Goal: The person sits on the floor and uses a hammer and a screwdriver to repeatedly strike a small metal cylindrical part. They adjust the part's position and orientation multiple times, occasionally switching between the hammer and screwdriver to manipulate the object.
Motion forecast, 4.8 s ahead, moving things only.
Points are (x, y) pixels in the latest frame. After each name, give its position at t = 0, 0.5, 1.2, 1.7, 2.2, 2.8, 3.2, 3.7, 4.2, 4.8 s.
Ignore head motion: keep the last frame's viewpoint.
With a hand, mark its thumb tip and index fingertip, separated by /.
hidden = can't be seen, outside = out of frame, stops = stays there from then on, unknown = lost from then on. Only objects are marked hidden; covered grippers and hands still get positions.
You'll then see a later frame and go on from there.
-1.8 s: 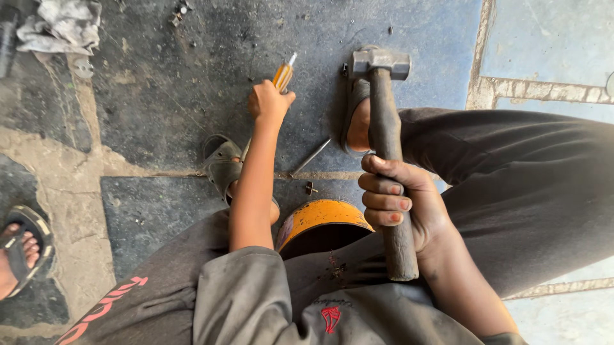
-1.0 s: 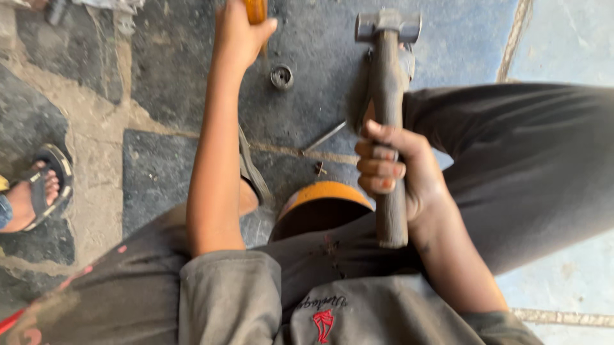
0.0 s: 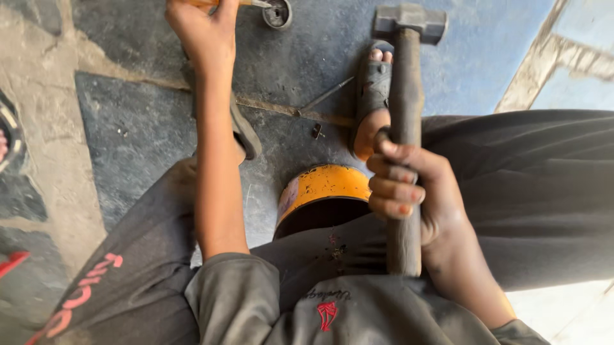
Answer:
wooden-handled hammer: (406, 115) (393, 111) (391, 82) (394, 94) (359, 55) (350, 61) (357, 123) (348, 96) (348, 36) outside
orange-handled screwdriver: (230, 2) outside outside outside outside outside outside outside outside outside
right hand: (393, 148)/(397, 154) (379, 133)/(390, 146) (369, 133)/(382, 141) (373, 153)/(380, 148) (332, 113)/(349, 121) (329, 120)/(343, 129) (340, 169)/(360, 178) (327, 127)/(346, 143) (326, 124)/(343, 105) (367, 89)/(373, 90)

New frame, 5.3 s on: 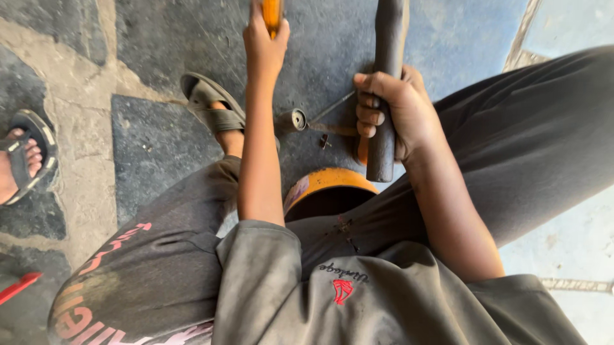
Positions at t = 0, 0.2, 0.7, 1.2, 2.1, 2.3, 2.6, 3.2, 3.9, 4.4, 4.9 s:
wooden-handled hammer: (390, 43) (392, 54) (401, 60) (384, 62) (409, 56) (412, 55) (412, 53) (356, 48) (372, 48) (368, 48) (356, 51)
orange-handled screwdriver: (272, 19) (293, 61) (308, 127) (306, 108) (281, 30) (287, 48) (279, 49) (305, 86) outside (284, 5) outside
small metal cylindrical part: (293, 121) (293, 121) (313, 144) (311, 125) (290, 89) stops
left hand: (283, 19)/(269, 2) (308, 84)/(291, 64) (310, 141)/(305, 130) (303, 116)/(301, 101) (305, 29)/(285, 20) (305, 55)/(288, 30) (299, 50)/(287, 42) (314, 101)/(301, 80) outside (303, 1)/outside outside
right hand: (364, 78)/(371, 85) (365, 79)/(378, 89) (386, 72)/(396, 94) (378, 70)/(383, 88) (404, 77)/(412, 95) (410, 74)/(416, 94) (400, 73)/(407, 85) (341, 112)/(349, 110) (353, 110)/(362, 109) (351, 108)/(364, 107) (343, 106)/(352, 98)

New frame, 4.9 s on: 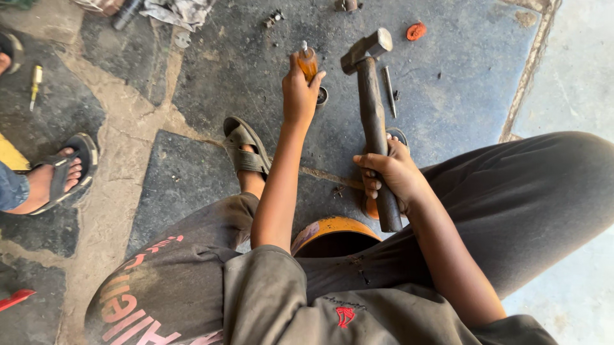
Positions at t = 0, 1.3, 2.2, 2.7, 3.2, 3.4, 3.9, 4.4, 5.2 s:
wooden-handled hammer: (372, 117) (374, 50) (411, 97) (415, 106) (421, 106) (417, 110) (402, 120) (392, 111) (377, 101)
orange-handled screwdriver: (309, 69) (323, 66) (260, 62) (232, 77) (258, 67) (262, 67) (338, 91) (306, 51) (298, 34)
small metal cylindrical part: (320, 96) (320, 96) (320, 96) (320, 96) (320, 96) (320, 96) (320, 77) (319, 60) (323, 55)
left hand: (325, 71)/(307, 58) (333, 70)/(329, 57) (268, 58)/(257, 53) (228, 65)/(217, 65) (246, 58)/(241, 60) (259, 57)/(253, 58) (340, 93)/(341, 71) (320, 53)/(303, 34) (314, 33)/(306, 29)
right hand: (358, 159)/(366, 154) (358, 115)/(374, 116) (382, 157)/(389, 153) (388, 164)/(397, 167) (398, 160)/(410, 164) (393, 161)/(408, 166) (380, 172)/(392, 169) (368, 151)/(382, 155) (355, 140)/(367, 131)

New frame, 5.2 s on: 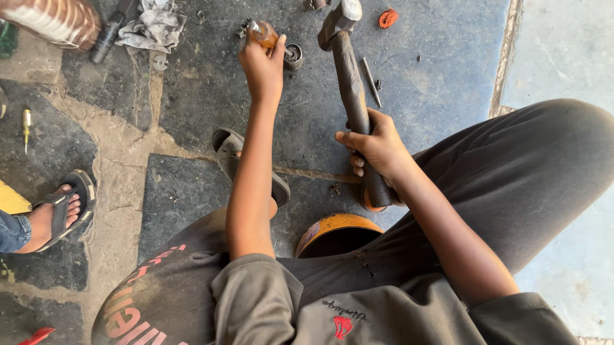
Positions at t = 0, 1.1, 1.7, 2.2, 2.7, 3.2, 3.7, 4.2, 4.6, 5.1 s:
wooden-handled hammer: (352, 94) (362, 104) (390, 121) outside (421, 86) (402, 93) (436, 89) (408, 99) (375, 120) (403, 83)
orange-handled screwdriver: (268, 39) (285, 30) (290, 30) (312, 23) (281, 59) (344, 144) (295, 85) (267, 81) (296, 43) (282, 45)
left hand: (284, 35)/(274, 33) (304, 26)/(278, 11) (308, 34)/(293, 20) (324, 32)/(310, 25) (295, 56)/(284, 53) (347, 146)/(353, 139) (297, 89)/(290, 78) (285, 61)/(271, 75) (303, 49)/(293, 38) (294, 29)/(284, 30)
right hand: (336, 136)/(348, 125) (347, 144)/(357, 137) (372, 149)/(381, 146) (386, 79)/(398, 58) (401, 156)/(410, 157) (386, 165)/(389, 165) (408, 150)/(421, 155) (387, 168)/(387, 172) (374, 177)/(378, 179) (380, 152)/(394, 138)

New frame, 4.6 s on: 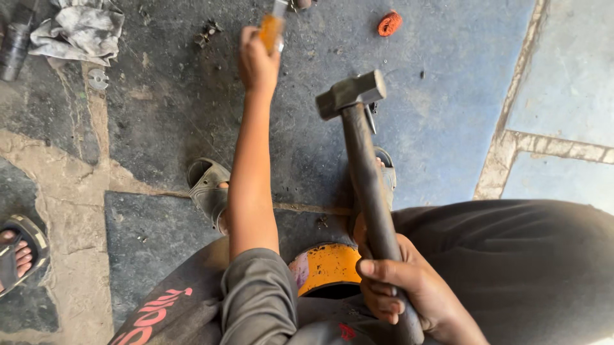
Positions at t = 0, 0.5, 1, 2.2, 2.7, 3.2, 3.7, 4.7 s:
wooden-handled hammer: (367, 182) (403, 143) (413, 149) (402, 77) (363, 79) (533, 142) (349, 149) (262, 208)
orange-handled screwdriver: (270, 36) (253, 46) (239, 10) outside (251, 10) (172, 38) (295, 172) (231, 164)
small metal cylindrical part: (278, 45) (278, 45) (278, 45) (278, 45) (278, 45) (278, 45) (278, 45) (216, 40)
left hand: (279, 44)/(266, 31) (267, 27)/(254, 26) outside (301, 5)/outside (263, 12)/outside (193, 21)/(161, 8) (319, 148)/(307, 120) (238, 182)/(247, 164)
right hand: (367, 264)/(370, 253) (374, 226)/(388, 202) (374, 211)/(384, 186) (370, 180)/(388, 138) (339, 159)/(366, 155) (447, 207)/(470, 214) (345, 252)/(353, 213) (217, 39)/outside

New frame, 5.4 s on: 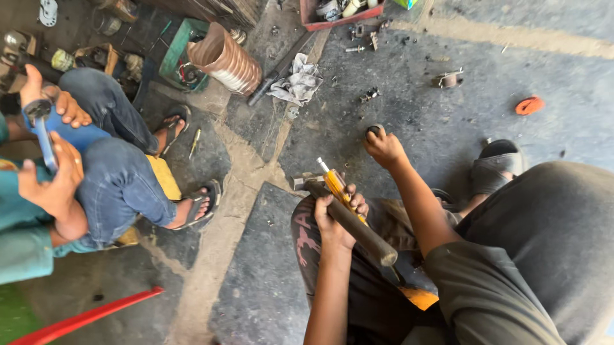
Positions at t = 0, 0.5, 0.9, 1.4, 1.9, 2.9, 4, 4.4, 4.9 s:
wooden-handled hammer: (345, 217) (354, 207) (350, 202) (360, 161) (587, 150) (536, 179) (495, 229) (463, 250) (472, 236)
orange-handled screwdriver: (342, 194) (349, 184) (343, 178) (370, 140) (358, 125) (365, 126) (351, 130) (357, 137) (352, 164)
small metal cylindrical part: (373, 134) (389, 136) (389, 136) (389, 136) (389, 136) (389, 136) (389, 136) (380, 117) (391, 138)
left hand: (328, 197)/(340, 177) (331, 186)/(347, 167) (331, 184)/(340, 159) (398, 172)/(375, 144) (370, 115)/(351, 109) (375, 123)/(362, 111) (364, 135)/(356, 132) (375, 140)/(356, 120) (381, 161)/(375, 148)
right hand: (368, 141)/(364, 138) (395, 92)/(397, 85) outside (399, 245)/(417, 218) (519, 227)/(534, 233) (538, 268)/(508, 257) outside/(486, 339) outside outside/(471, 344)

